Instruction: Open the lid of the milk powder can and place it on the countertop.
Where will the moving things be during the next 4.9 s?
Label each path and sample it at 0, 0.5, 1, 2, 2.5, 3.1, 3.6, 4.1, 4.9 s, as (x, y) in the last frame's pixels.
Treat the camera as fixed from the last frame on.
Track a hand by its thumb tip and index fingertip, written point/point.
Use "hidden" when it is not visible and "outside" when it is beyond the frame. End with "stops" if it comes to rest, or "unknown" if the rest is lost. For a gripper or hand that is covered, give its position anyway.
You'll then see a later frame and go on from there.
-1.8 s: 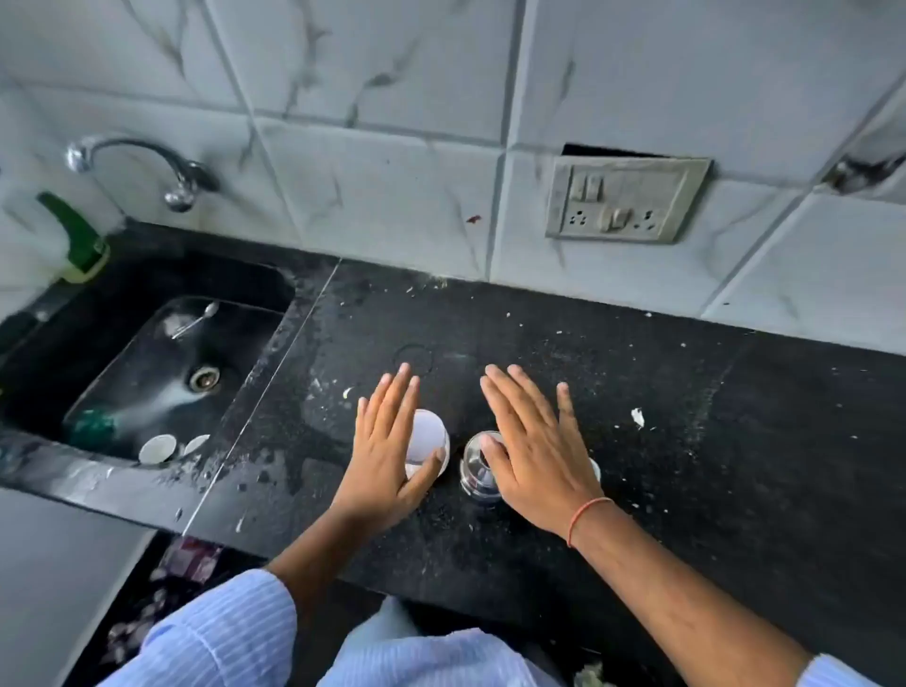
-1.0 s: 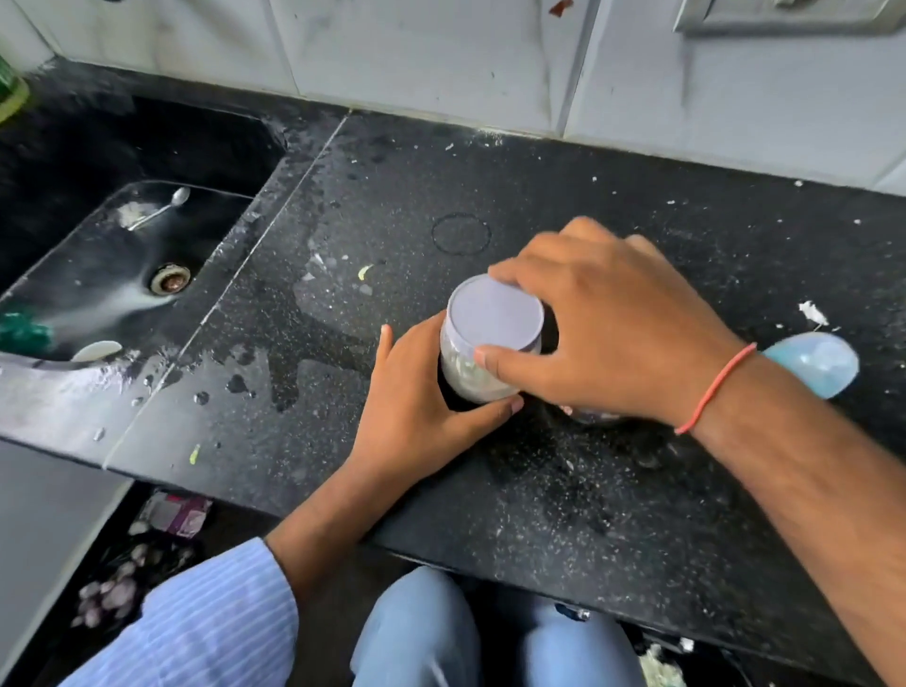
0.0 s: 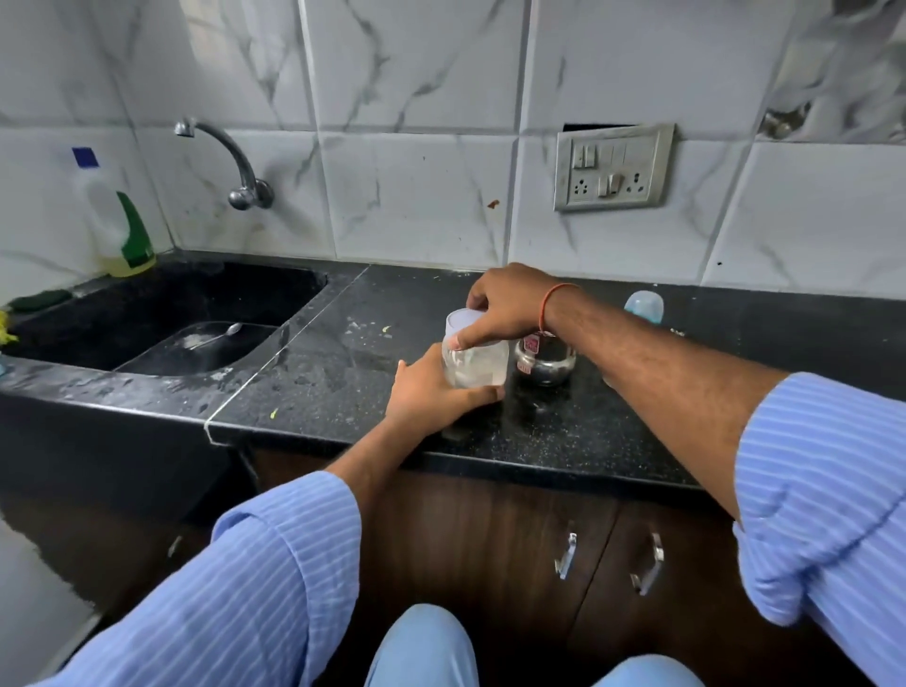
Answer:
white round jar lid: (467, 322) (465, 323) (471, 318) (469, 316) (469, 314) (471, 311) (470, 311) (473, 302) (742, 398)
right hand: (449, 348)/(484, 327) (460, 348)/(474, 330) (443, 337)/(493, 318) (468, 338)/(440, 294) (464, 336)/(437, 281) (458, 340)/(439, 285) (456, 341)/(440, 290) (463, 334)/(443, 293) (668, 420)/(714, 382)

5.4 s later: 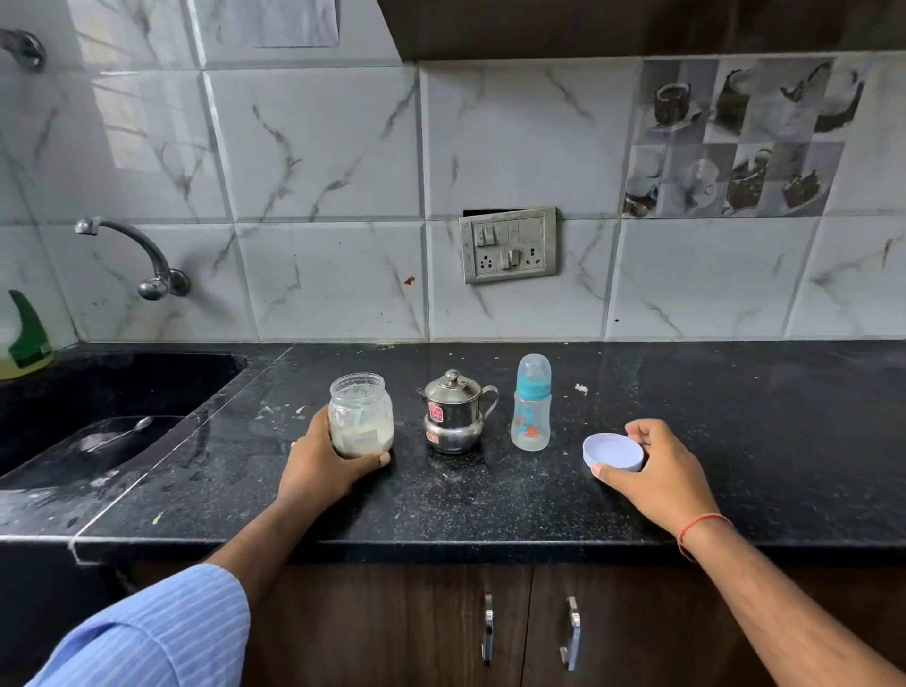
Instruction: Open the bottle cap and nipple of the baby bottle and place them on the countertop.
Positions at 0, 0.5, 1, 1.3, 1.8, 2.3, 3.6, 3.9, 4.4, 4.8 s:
white round jar lid: (613, 453) (595, 449) stops
translucent baby bottle: (531, 422) (531, 422) (529, 424) (509, 443) (468, 466) (471, 466) (471, 466) (469, 465) (469, 467) (475, 473)
clear bottle cap: (534, 370) (534, 370) (533, 369) (511, 384) (464, 406) (478, 353) (548, 412) stops
bottle nipple with teal collar: (532, 388) (532, 388) (532, 387) (510, 403) (467, 433) (472, 422) stops
left hand: (391, 460)/(344, 408) (424, 461)/(397, 390) (465, 461)/(457, 432) (471, 466)/(452, 425) (482, 475)/(466, 462) (485, 474)/(468, 461) (487, 479)/(468, 457) (485, 476)/(468, 461) (485, 483)/(469, 446) (473, 478)/(474, 464)
right hand: (593, 473)/(627, 435) (585, 450)/(617, 410) (512, 385)/(544, 350) (493, 400)/(511, 372) (436, 423)/(464, 402) (459, 357)/(473, 347) (528, 418)/(547, 378) (464, 432)/(477, 410) (456, 432)/(463, 413) (465, 428)/(457, 413)

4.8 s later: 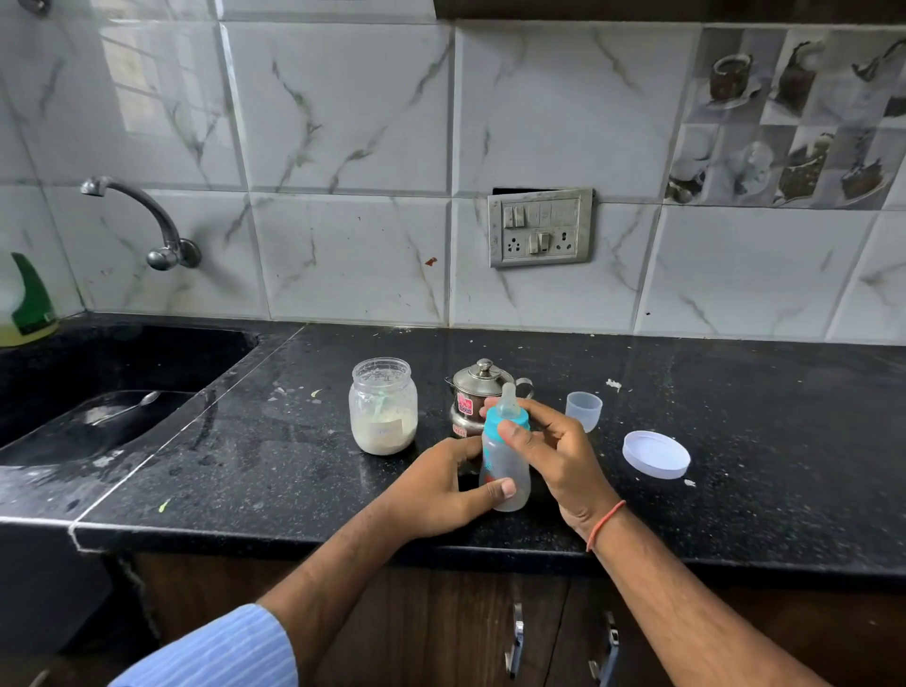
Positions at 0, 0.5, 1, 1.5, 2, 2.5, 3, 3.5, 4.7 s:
left hand: (508, 479)/(507, 463) (514, 480)/(506, 453) (516, 485)/(497, 444) (521, 481)/(489, 432) (512, 482)/(491, 434) (525, 484)/(491, 439) (507, 474)/(490, 436) (513, 477)/(492, 428) (514, 480)/(490, 441)
right hand: (504, 425)/(493, 406) (509, 420)/(502, 407) (502, 419)/(500, 397) (499, 416)/(501, 395) (501, 416)/(500, 395) (501, 416)/(498, 396) (498, 415)/(499, 395) (498, 416)/(500, 396) (505, 419)/(509, 397)

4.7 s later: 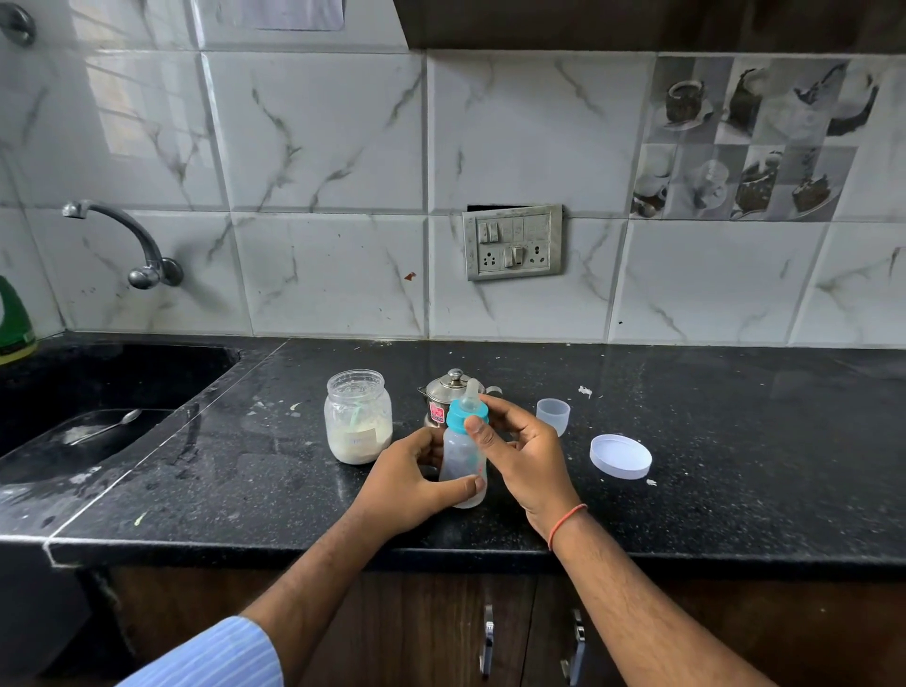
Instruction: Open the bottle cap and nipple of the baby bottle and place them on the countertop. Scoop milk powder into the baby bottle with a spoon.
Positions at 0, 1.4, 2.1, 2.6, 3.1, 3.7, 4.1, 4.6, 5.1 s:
bottle nipple with teal collar: (467, 411) (551, 400) (533, 401) stops
small pale green scoop: (355, 415) (355, 415) (355, 415) (355, 415) (356, 401) (362, 399) (366, 397) (367, 407) (367, 388)
left hand: (481, 484)/(460, 448) (479, 491)/(465, 452) (468, 461)/(433, 409) (364, 418)/(270, 378) (377, 448)/(339, 393) (372, 442)/(333, 389) (375, 445)/(331, 387) (378, 448)/(333, 389) (381, 449)/(339, 390)
right hand: (470, 425)/(474, 404) (537, 415)/(546, 395) (526, 412)/(536, 370) (406, 370)/(405, 370) (355, 390)/(367, 393) (351, 397)/(355, 397) (355, 408)/(366, 403) (355, 413)/(361, 411) (361, 387)/(371, 391)

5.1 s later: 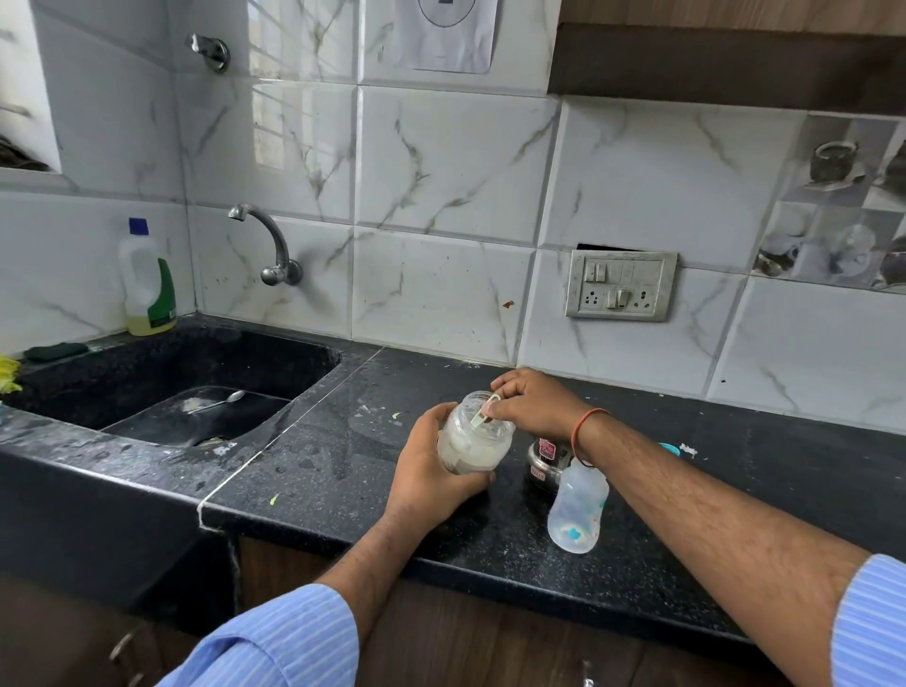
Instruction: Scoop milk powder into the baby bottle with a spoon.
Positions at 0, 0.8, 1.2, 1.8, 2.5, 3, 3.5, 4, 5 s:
small pale green scoop: (483, 412) (509, 405) (506, 398) (520, 386) (622, 413) (611, 446) (607, 456) (603, 461) (582, 396)
left hand: (494, 475)/(458, 410) (507, 480)/(468, 421) (507, 480)/(468, 422) (509, 483)/(464, 419) (580, 511)/(533, 411) (590, 526)/(561, 477) (587, 526)/(566, 485) (585, 525)/(565, 483) (478, 463)/(428, 409)
right hand: (482, 411)/(490, 417) (523, 387)/(524, 394) (524, 379)/(525, 381) (546, 371)/(540, 380) (656, 396)/(642, 403) (643, 426)/(633, 430) (621, 454)/(616, 450) (619, 465)/(618, 461) (613, 389)/(608, 402)

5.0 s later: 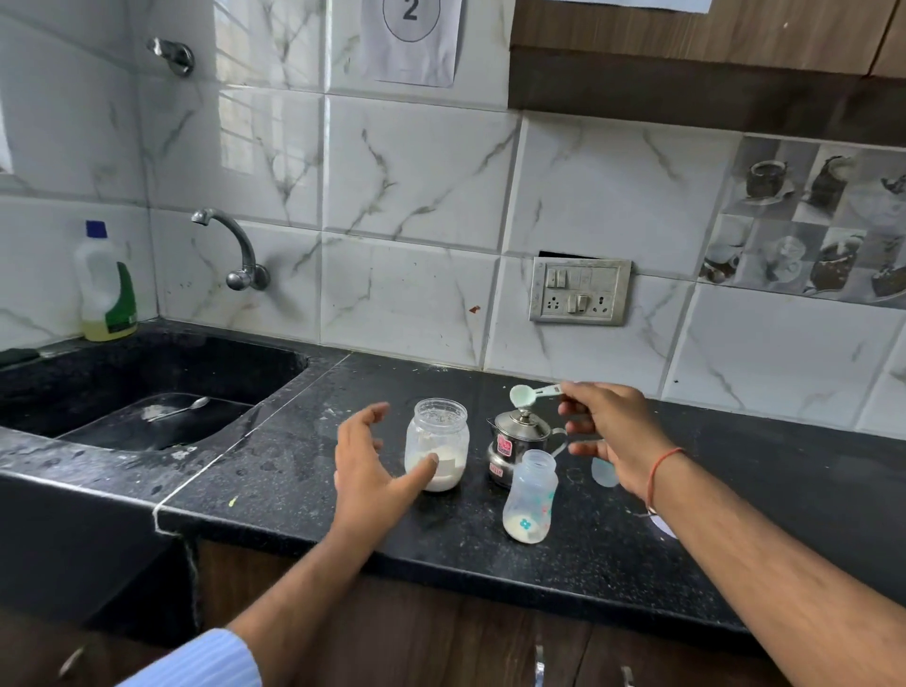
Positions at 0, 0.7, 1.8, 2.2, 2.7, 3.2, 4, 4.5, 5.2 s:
small pale green scoop: (534, 394) (441, 410) (446, 413) (477, 389) (559, 407) (557, 440) (554, 453) stops
left hand: (435, 459)/(389, 409) (452, 479)/(420, 414) (456, 479)/(428, 408) (454, 482)/(429, 430) (463, 467)/(432, 398) (554, 536)/(528, 485) (551, 529)/(533, 498) stops
right hand: (562, 386)/(557, 399) (435, 415)/(438, 422) (452, 405)/(448, 405) (498, 375)/(496, 378) (584, 390)/(578, 391) (576, 417)/(574, 432) (565, 452)/(565, 449) stops

